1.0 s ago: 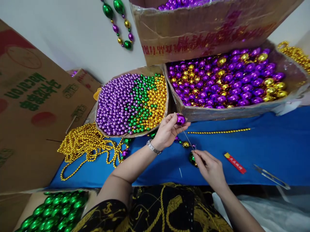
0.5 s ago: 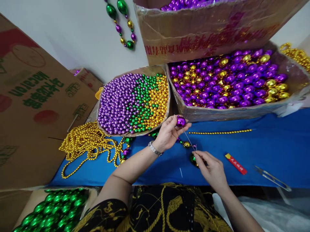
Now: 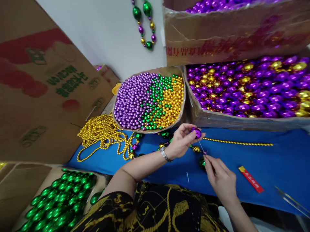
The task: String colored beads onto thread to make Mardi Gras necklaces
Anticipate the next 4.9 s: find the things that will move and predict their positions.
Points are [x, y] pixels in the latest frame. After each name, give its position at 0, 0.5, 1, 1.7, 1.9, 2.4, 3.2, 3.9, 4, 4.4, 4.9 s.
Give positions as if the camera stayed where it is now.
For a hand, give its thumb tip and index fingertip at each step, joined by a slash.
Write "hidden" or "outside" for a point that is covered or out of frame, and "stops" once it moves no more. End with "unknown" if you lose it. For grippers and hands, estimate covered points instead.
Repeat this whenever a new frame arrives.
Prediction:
purple, green and gold bead necklace: [167, 137] [167, 137] [167, 137] [167, 137] [167, 137] [181, 142] [185, 141] [207, 146] [210, 146] [218, 156] [183, 152]
large purple bead: [197, 133] [201, 150] [198, 153] [200, 153] [201, 153] [217, 152] [226, 153] [236, 155] [237, 155] [232, 153] hidden
long beading needle: [201, 146] [196, 136] [191, 138] [193, 141] [194, 141] [214, 147] [248, 157] [309, 160] stops
left hand: [196, 133]/[195, 129] [158, 114]/[161, 113] [184, 123]/[186, 121] [186, 123]/[189, 124] [187, 123]/[190, 125] [220, 144]/[221, 142] [243, 158]/[238, 160] [249, 150]/[241, 152] [251, 149]/[242, 151] [247, 139]/[238, 139] [239, 146]/[231, 145]
right hand: [205, 161]/[203, 156] [203, 161]/[201, 158] [201, 162]/[198, 159] [204, 163]/[200, 160] [204, 163]/[201, 160] [219, 159]/[218, 157] [273, 155]/[262, 160] outside [300, 150]/[302, 143] [274, 143]/[270, 141] [238, 150]/[226, 137]

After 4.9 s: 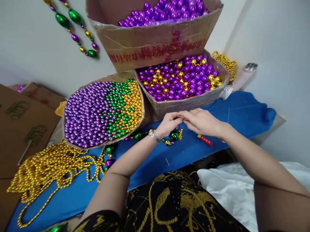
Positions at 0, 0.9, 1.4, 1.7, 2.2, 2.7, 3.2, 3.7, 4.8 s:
purple, green and gold bead necklace: [145, 137] [147, 147] [141, 150] [141, 152] [146, 152] [144, 150] [143, 150] [144, 150] [145, 150]
large purple bead: hidden hidden [160, 118] [161, 121] [162, 127] [164, 133] hidden hidden [169, 127]
long white thread: hidden [190, 108] hidden hidden hidden hidden [203, 115] stops
left hand: [186, 119]/[183, 121] [183, 122]/[181, 125] [174, 101]/[175, 105] [175, 112]/[176, 115] [189, 124]/[186, 126] [177, 115]/[173, 118] [175, 122]/[175, 121] [174, 120]/[173, 120] [157, 122]/[155, 126]
right hand: [187, 122]/[179, 117] [199, 64]/[198, 77] unknown

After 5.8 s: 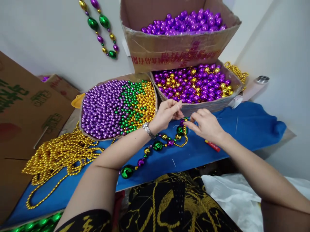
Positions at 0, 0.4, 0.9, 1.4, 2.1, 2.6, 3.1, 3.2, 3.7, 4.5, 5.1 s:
purple, green and gold bead necklace: [158, 146] [158, 147] [158, 147] [151, 135] [158, 145] [162, 139] [165, 132] [167, 133] [174, 156] stops
large purple bead: [183, 123] [183, 124] [183, 128] [184, 125] [185, 120] [172, 102] [158, 80] [162, 95] hidden hidden hidden
small green bead: hidden hidden hidden hidden [186, 116] [173, 95] [158, 68] [163, 88] [188, 115] hidden hidden
left hand: [185, 101]/[180, 108] [169, 106]/[170, 115] [166, 132]/[168, 133] [181, 131]/[179, 133] [179, 92]/[176, 106] unknown
right hand: [184, 123]/[191, 124] [185, 121]/[192, 125] [187, 123]/[192, 129] [184, 126]/[188, 130] [189, 117]/[194, 119] unknown

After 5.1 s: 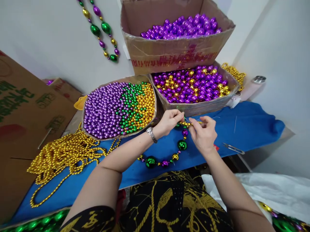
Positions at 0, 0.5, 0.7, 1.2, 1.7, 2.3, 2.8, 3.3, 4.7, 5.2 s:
purple, green and gold bead necklace: [172, 155] [171, 152] [166, 148] [165, 144] [165, 141] [167, 140] stops
large purple bead: hidden hidden [179, 131] [171, 134] [169, 133] [175, 132] [175, 132] hidden [179, 127] hidden
small green bead: hidden hidden hidden hidden [168, 139] hidden hidden hidden [177, 131] hidden
left hand: [187, 112]/[182, 121] [192, 128]/[187, 134] [182, 137]/[179, 142] [175, 143]/[174, 147] [164, 135]/[164, 141] [160, 127]/[161, 131] [167, 125]/[168, 129] [170, 128]/[170, 125] [160, 125]/[160, 136] [180, 131]/[183, 132]
right hand: [193, 125]/[191, 119] [194, 131]/[193, 127] [192, 141]/[191, 139] [176, 135]/[177, 137] [175, 131]/[177, 134] [174, 137]/[173, 139] [177, 136]/[176, 138] [174, 134]/[174, 135] [193, 125]/[194, 134] [180, 127]/[179, 129]

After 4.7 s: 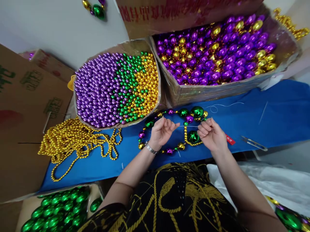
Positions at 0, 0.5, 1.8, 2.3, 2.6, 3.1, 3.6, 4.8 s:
purple, green and gold bead necklace: [174, 131] [175, 135] [175, 132] [175, 132] [175, 132] [178, 133] [185, 134] [180, 134]
large purple bead: [189, 119] hidden [190, 121] [191, 117] [193, 121] hidden hidden [206, 122]
small green bead: [186, 124] hidden hidden [188, 122] [191, 127] hidden hidden [213, 127]
left hand: [165, 116]/[164, 129] [192, 127]/[194, 125] [184, 122]/[186, 126] [174, 117]/[171, 124] [179, 121]/[178, 128] [209, 130]/[212, 123] [216, 140]/[230, 136] [216, 133]/[226, 121]
right hand: [209, 118]/[209, 127] [192, 121]/[189, 122] [187, 125]/[185, 126] [217, 120]/[215, 126] [212, 123]/[211, 126] [217, 122]/[212, 125] [268, 98]/[256, 107] [223, 129]/[215, 130]

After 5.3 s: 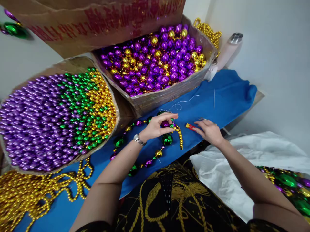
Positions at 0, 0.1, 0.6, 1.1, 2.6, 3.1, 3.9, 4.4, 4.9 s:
red lighter: [191, 127] [191, 127] [183, 122] [183, 122] hidden [197, 123] stops
long white thread: [180, 103] [180, 103] [180, 103] [180, 103] [180, 103] [180, 103] [180, 103] [180, 103] [155, 141]
right hand: [194, 128]/[194, 123] [191, 130]/[191, 125] [177, 123]/[181, 127] [177, 123]/[181, 124] unknown

